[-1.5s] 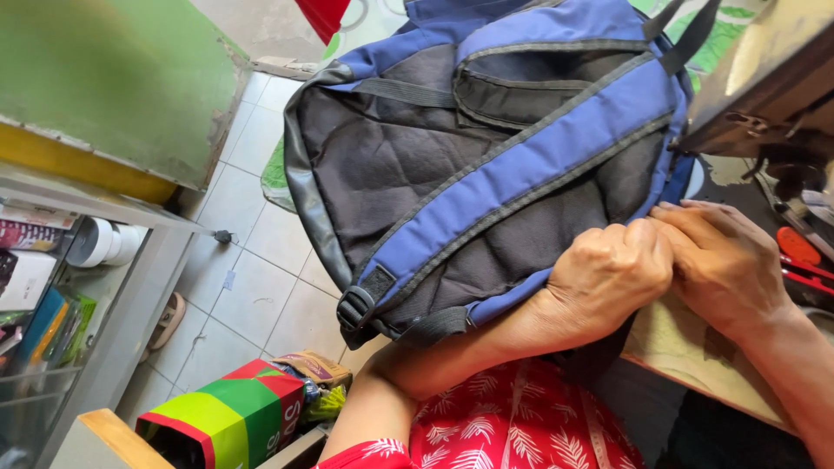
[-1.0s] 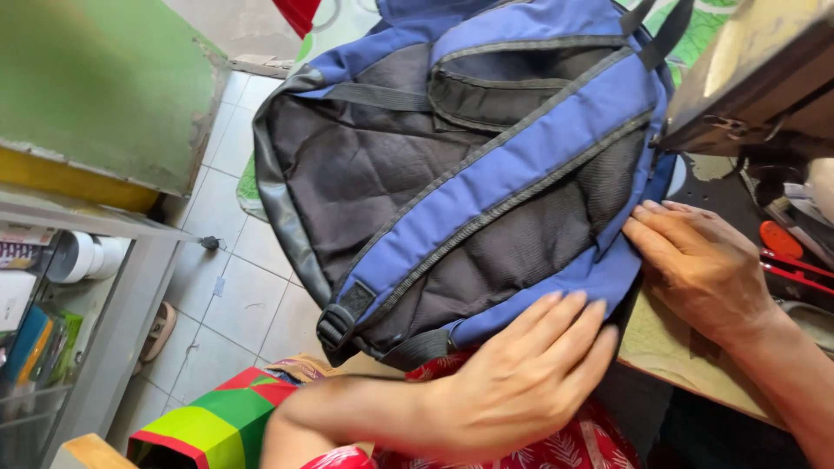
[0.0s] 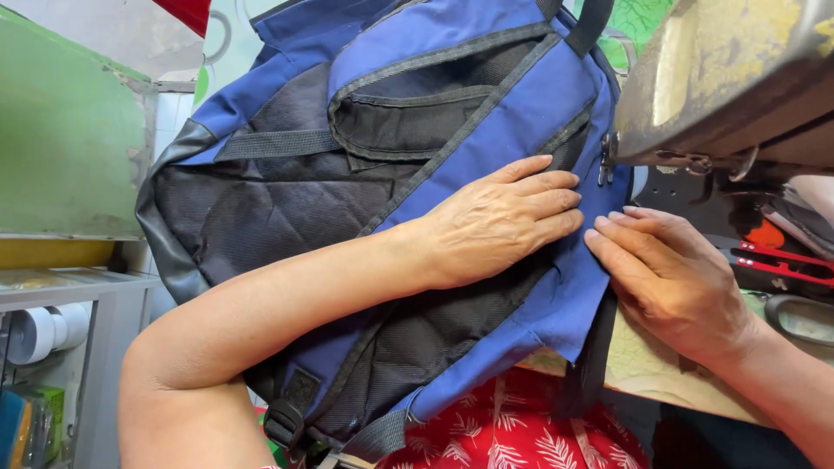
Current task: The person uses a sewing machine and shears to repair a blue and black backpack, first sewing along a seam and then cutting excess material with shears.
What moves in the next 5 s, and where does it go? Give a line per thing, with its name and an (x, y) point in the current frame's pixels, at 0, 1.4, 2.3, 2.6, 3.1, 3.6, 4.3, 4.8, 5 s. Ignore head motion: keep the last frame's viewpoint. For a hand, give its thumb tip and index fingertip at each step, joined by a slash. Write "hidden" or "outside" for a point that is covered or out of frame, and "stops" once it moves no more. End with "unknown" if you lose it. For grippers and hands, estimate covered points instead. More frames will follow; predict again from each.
left hand: (557, 232)/(576, 224) (573, 223)/(591, 210) (579, 217)/(577, 210) (553, 298)/(545, 310) (575, 306)/(563, 332) (556, 300)/(558, 285) (595, 306)/(588, 304) (573, 298)/(589, 274) (579, 303)/(587, 297)
right hand: (606, 257)/(590, 237) (610, 250)/(592, 234) (604, 228)/(593, 210) (603, 220)/(592, 214) (608, 235)/(592, 223) (607, 236)/(591, 228) (616, 236)/(624, 205) (602, 322)/(611, 299) (584, 344)/(582, 324)

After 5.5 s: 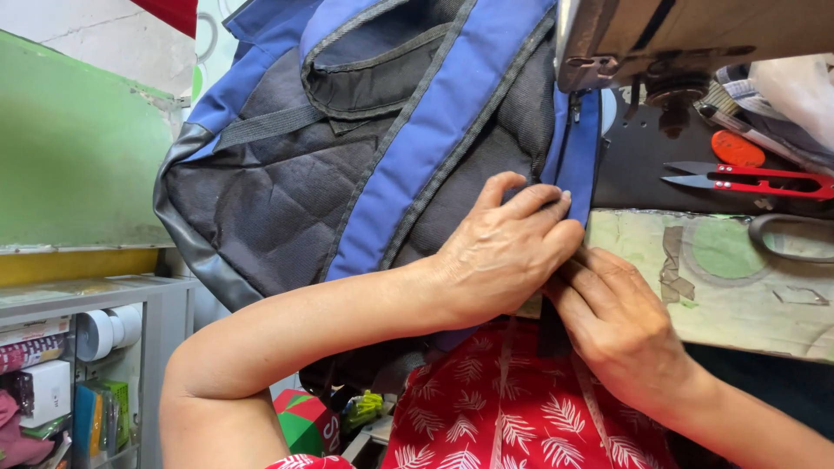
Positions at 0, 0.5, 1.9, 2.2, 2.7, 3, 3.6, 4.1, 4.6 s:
blue and black backpack: (371, 163) (368, 156) (366, 152) (367, 154) (367, 152) (364, 151) (356, 144) stops
left hand: (558, 240)/(560, 241) (552, 244)/(556, 243) (558, 229)/(553, 244) (530, 184)/(550, 186) (514, 185)/(530, 168) (518, 172)/(530, 164) (527, 131)/(526, 145) (528, 112)/(518, 129) (490, 268)/(496, 228)
right hand: (561, 294)/(552, 276) (633, 154)/(567, 138) (567, 178)/(564, 178) (579, 190)/(577, 202) (571, 193)/(559, 188) (570, 196)/(560, 187) (572, 175)/(557, 166) (572, 158)/(557, 143) (570, 151)/(558, 143)

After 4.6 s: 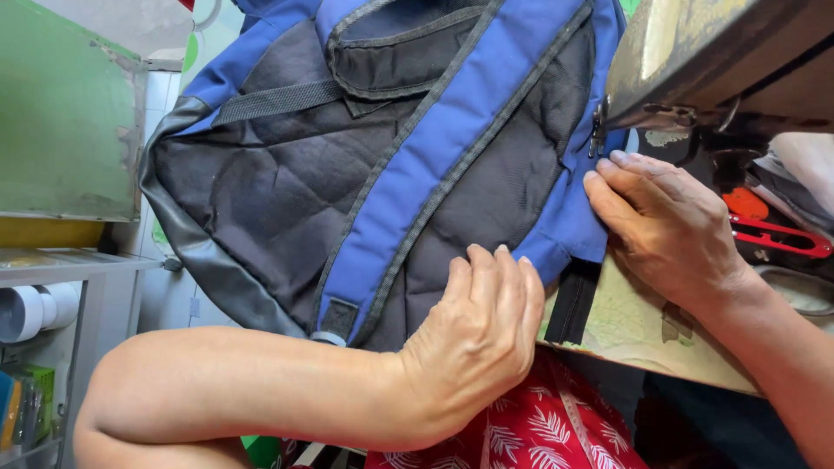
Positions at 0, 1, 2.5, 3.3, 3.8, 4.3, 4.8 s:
blue and black backpack: (387, 150) (389, 156) (388, 145) (387, 131) (392, 136) stops
left hand: (519, 301)/(526, 260) (531, 300)/(525, 328) (556, 211)/(566, 201) (566, 180)/(557, 176) (537, 269)/(538, 248) (561, 271)/(579, 263) (539, 252)/(585, 211)
right hand: (596, 188)/(586, 179) (592, 221)/(578, 220) (595, 234)/(579, 219) (598, 197)/(583, 182) (603, 187)/(588, 180) (601, 200)/(589, 197) (611, 211)/(596, 202)

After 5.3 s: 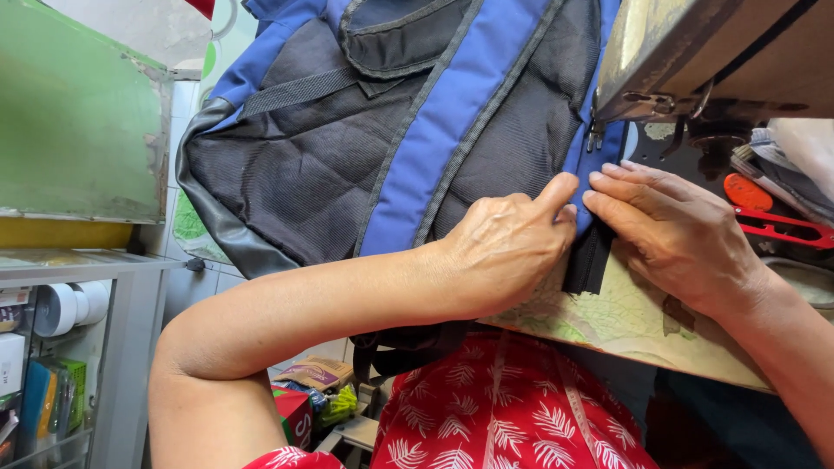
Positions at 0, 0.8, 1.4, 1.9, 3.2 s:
blue and black backpack: (397, 133) (394, 132) (396, 129) (388, 122) (397, 85)
left hand: (545, 233)/(550, 233) (550, 247)/(576, 222) (556, 235)/(553, 243) (560, 232)/(545, 242) (567, 165)/(558, 177)
right hand: (620, 212)/(589, 197) (617, 221)/(589, 200) (605, 226)/(592, 200) (605, 223)/(590, 192) (643, 166)/(610, 142)

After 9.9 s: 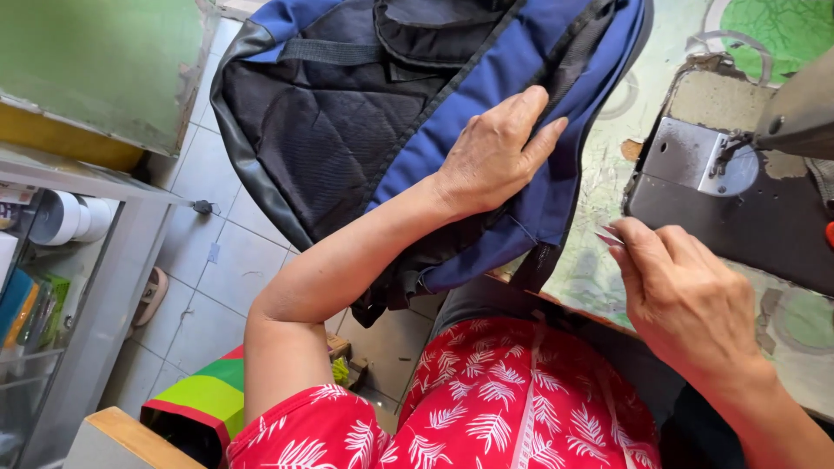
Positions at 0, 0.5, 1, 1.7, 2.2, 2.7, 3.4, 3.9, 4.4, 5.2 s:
blue and black backpack: (424, 117) (424, 122) (430, 144) (436, 182) (404, 160) (418, 162) (408, 163) (425, 173) (447, 187) (437, 204)
red thread snips: (612, 237) hidden hidden hidden (747, 260) (747, 260) (747, 260) (747, 260) hidden hidden
large black-handled shears: hidden hidden hidden hidden outside outside outside (788, 413) (692, 430) (571, 389)
left hand: (561, 125)/(533, 125) (561, 131)/(537, 125) (575, 235)/(572, 192) (484, 357)/(456, 350) (489, 308)/(496, 311) (498, 306)/(507, 309) (493, 315)/(510, 307) (496, 306)/(503, 297) (498, 314)/(501, 311) (495, 312)/(497, 293)
right hand: (614, 244)/(619, 227) (601, 222)/(615, 220) (665, 213)/(651, 181) (624, 263)/(625, 226) unknown

